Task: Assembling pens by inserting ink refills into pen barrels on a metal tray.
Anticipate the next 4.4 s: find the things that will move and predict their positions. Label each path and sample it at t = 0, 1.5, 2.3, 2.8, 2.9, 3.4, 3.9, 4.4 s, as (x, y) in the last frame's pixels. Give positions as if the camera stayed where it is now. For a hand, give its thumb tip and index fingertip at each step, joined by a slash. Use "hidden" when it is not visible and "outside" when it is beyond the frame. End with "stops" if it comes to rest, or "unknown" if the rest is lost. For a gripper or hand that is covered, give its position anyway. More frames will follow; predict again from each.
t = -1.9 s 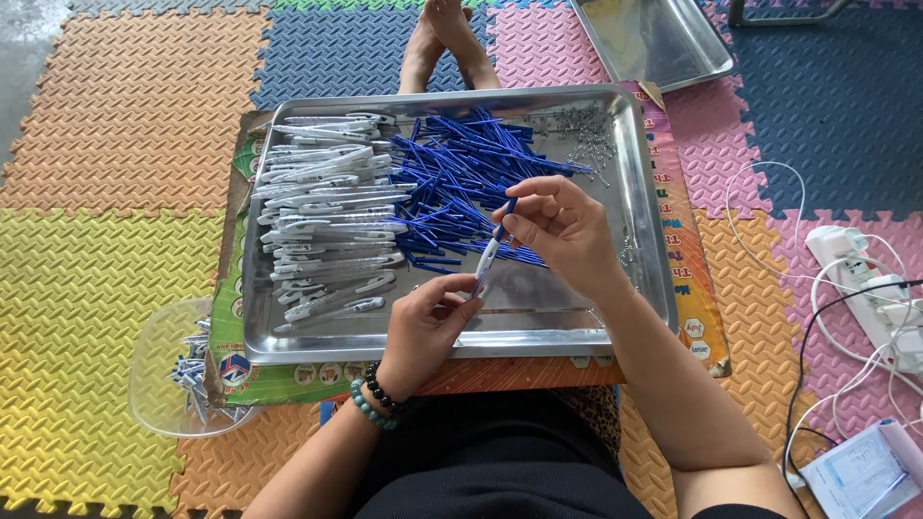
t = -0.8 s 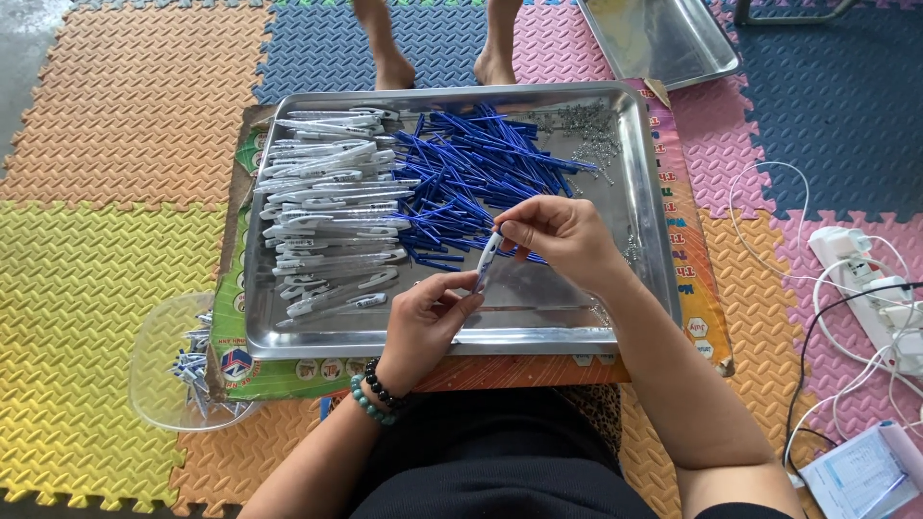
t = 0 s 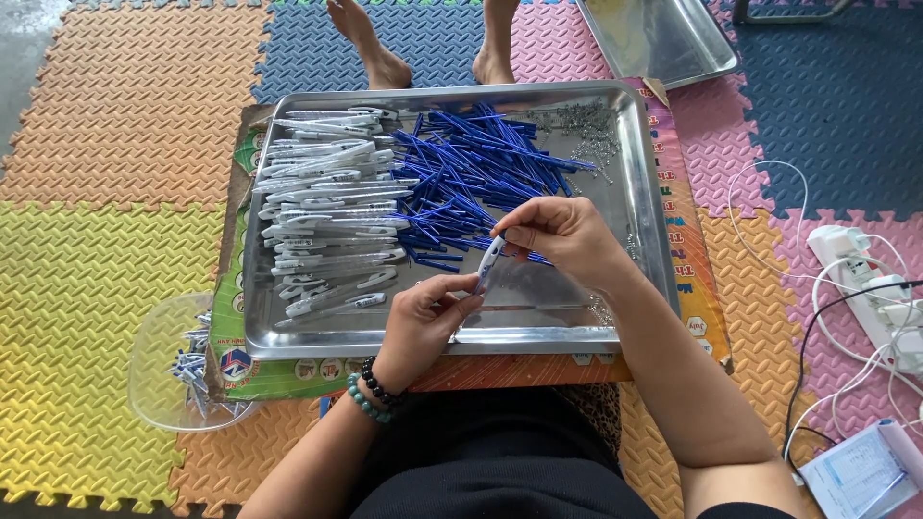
white pen barrel: (483, 274) (169, 345) hidden hidden hidden hidden hidden hidden
blue pen plunger: (503, 235) (176, 315) hidden hidden hidden hidden hidden hidden
white pen barrel: (336, 308) (336, 308) (359, 307) (421, 276) (454, 267) (492, 283) stops
left hand: (480, 300)/(480, 276) (172, 371)/(168, 361) (357, 313)/(359, 295) (428, 283)/(427, 255) (464, 274)/(458, 239) (497, 297)/(490, 245) (496, 306)/(489, 254) (493, 304)/(484, 255)
right hand: (508, 234)/(501, 227) (575, 197)/(569, 194) (553, 195)/(545, 185) (535, 211)/(529, 197) (530, 220)/(530, 204) (504, 247)/(506, 230) (503, 249)/(500, 240) (506, 255)/(507, 241)

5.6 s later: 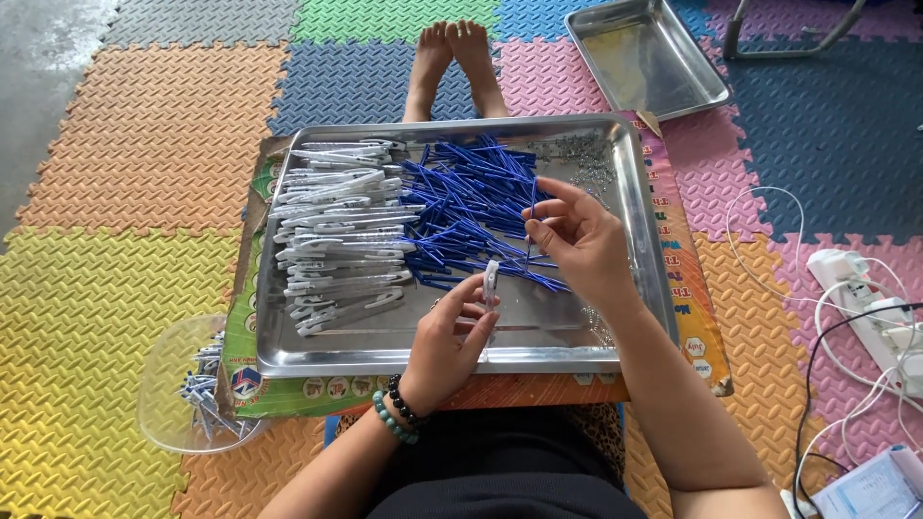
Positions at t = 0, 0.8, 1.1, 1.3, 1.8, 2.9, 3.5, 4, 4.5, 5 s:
blue pen plunger: hidden hidden hidden hidden hidden hidden (508, 232) (510, 239) (503, 249) (502, 253)
right hand: (530, 228)/(541, 179) (551, 214)/(568, 170) (544, 225)/(577, 159) (544, 227)/(568, 163) (521, 230)/(507, 210) (507, 242)/(513, 242) (511, 238)/(512, 192) (516, 237)/(512, 215) (507, 242)/(498, 227) (503, 246)/(498, 248)

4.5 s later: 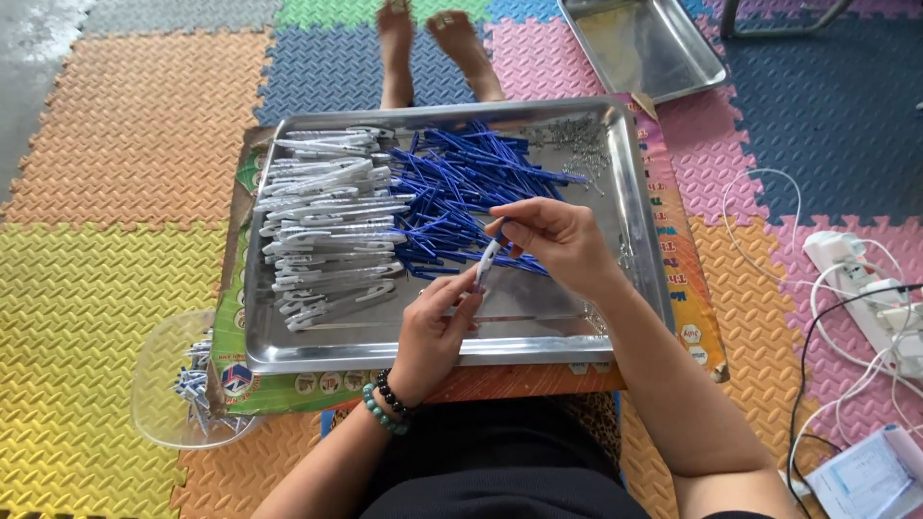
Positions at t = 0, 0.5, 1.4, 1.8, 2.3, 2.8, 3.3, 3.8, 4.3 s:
white pen barrel: (482, 271) (481, 271) (478, 269) (90, 315) hidden hidden hidden hidden hidden
blue pen plunger: (499, 235) (499, 239) (497, 237) (60, 287) hidden hidden hidden hidden hidden
white pen barrel: hidden hidden hidden (349, 301) (349, 301) (355, 295) (364, 278) (431, 264) (439, 269)
left hand: (479, 299)/(479, 262) (477, 297)/(478, 268) (474, 298)/(477, 271) (117, 325)/(94, 320) (136, 315)/(115, 302) (346, 307)/(343, 293) (355, 294)/(361, 276) (424, 282)/(430, 257) (429, 287)/(436, 266)
right hand: (503, 228)/(494, 212) (499, 232)/(494, 234) (506, 224)/(498, 225) (533, 217)/(528, 217) (528, 218)/(525, 217) (517, 239)/(516, 237) (522, 220)/(518, 221) (515, 215)/(504, 213) (496, 227)/(494, 225)

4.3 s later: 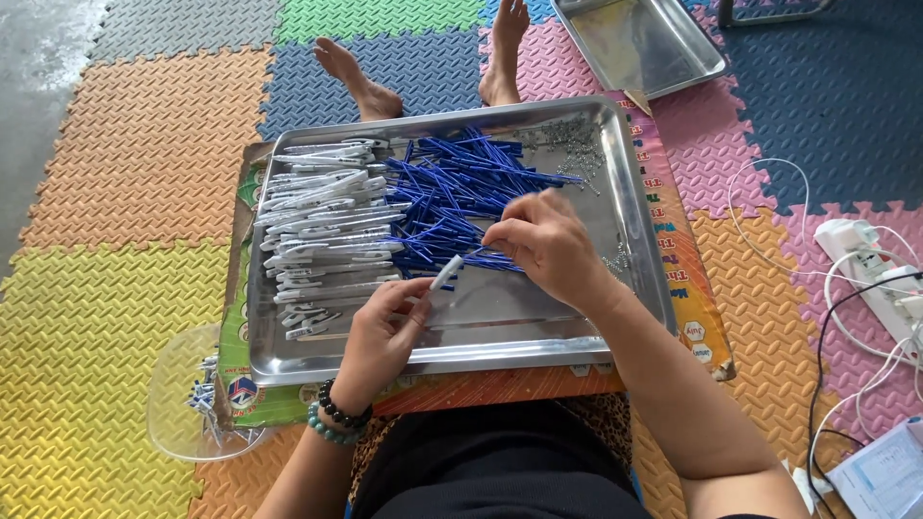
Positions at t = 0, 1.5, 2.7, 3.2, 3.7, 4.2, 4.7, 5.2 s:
white pen barrel: (437, 284) (476, 306) (473, 288) (444, 292) (444, 292) (459, 297) (455, 295) (453, 287)
blue ink refill: hidden hidden hidden hidden hidden (465, 215) (457, 310) (458, 302)
left hand: (428, 302)/(434, 281) (484, 284)/(500, 279) (472, 314)/(472, 267) (449, 310)/(445, 274) (452, 306)/(445, 282) (466, 309)/(458, 285) (463, 307)/(454, 282) (463, 311)/(452, 272)
right hand: (491, 240)/(489, 238) (590, 186)/(590, 185) (493, 241)/(495, 226) (449, 222)/(450, 215) (439, 200)/(437, 198) (470, 220)/(470, 204) (515, 214)/(517, 213) (499, 221)/(500, 218)

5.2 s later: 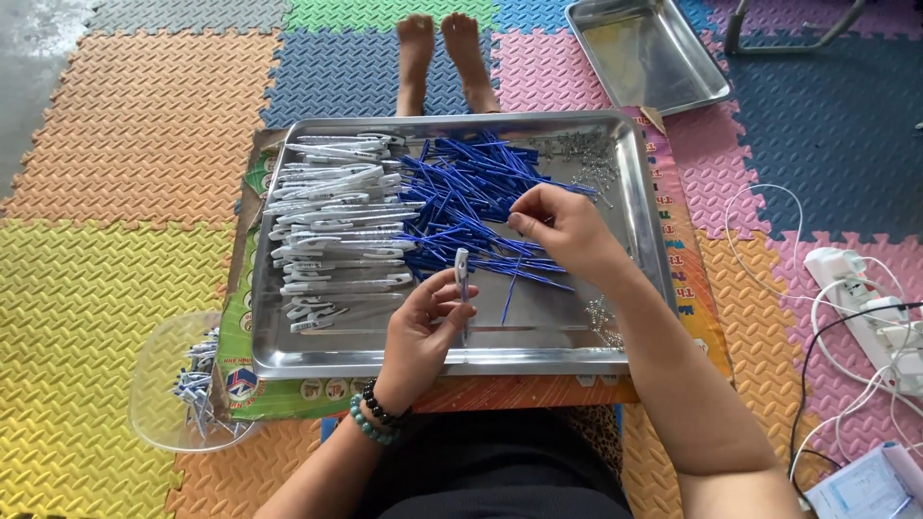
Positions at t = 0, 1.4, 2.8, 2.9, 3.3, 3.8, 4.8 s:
blue pen plunger: (515, 221) (495, 239) (488, 252) (489, 250) (490, 255) hidden hidden
left hand: (469, 309)/(460, 269) (472, 314)/(472, 278) (469, 312)/(473, 283) (470, 314)/(472, 284) (469, 316)/(474, 286) (353, 290)/(353, 258) (302, 301)/(310, 288)
right hand: (511, 221)/(512, 219) (500, 239)/(495, 216) (494, 248)/(485, 251) (491, 247)/(491, 257) (494, 251)/(487, 256) (499, 272)/(493, 274) (517, 217)/(510, 210)

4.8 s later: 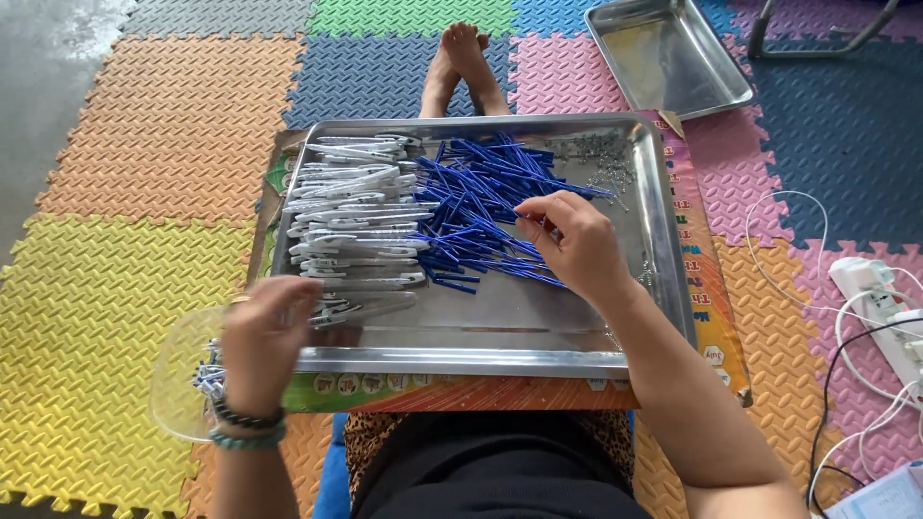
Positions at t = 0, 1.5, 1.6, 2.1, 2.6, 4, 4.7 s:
white pen barrel: hidden (366, 284) (385, 275) (488, 241) (503, 263) (498, 263) (488, 246)
blue ink refill: hidden hidden hidden hidden hidden (550, 178) (488, 266)
left hand: (312, 297)/(319, 284) (346, 289)/(322, 271) (366, 272)/(352, 256) (496, 235)/(493, 195) (511, 276)/(510, 238) (502, 272)/(505, 233) (489, 257)/(489, 209)
right hand: (525, 217)/(517, 211) (621, 200)/(621, 197) (619, 201)/(620, 196) (605, 201)/(607, 200) (515, 227)/(518, 210) (546, 185)/(550, 180) (519, 221)/(513, 210)

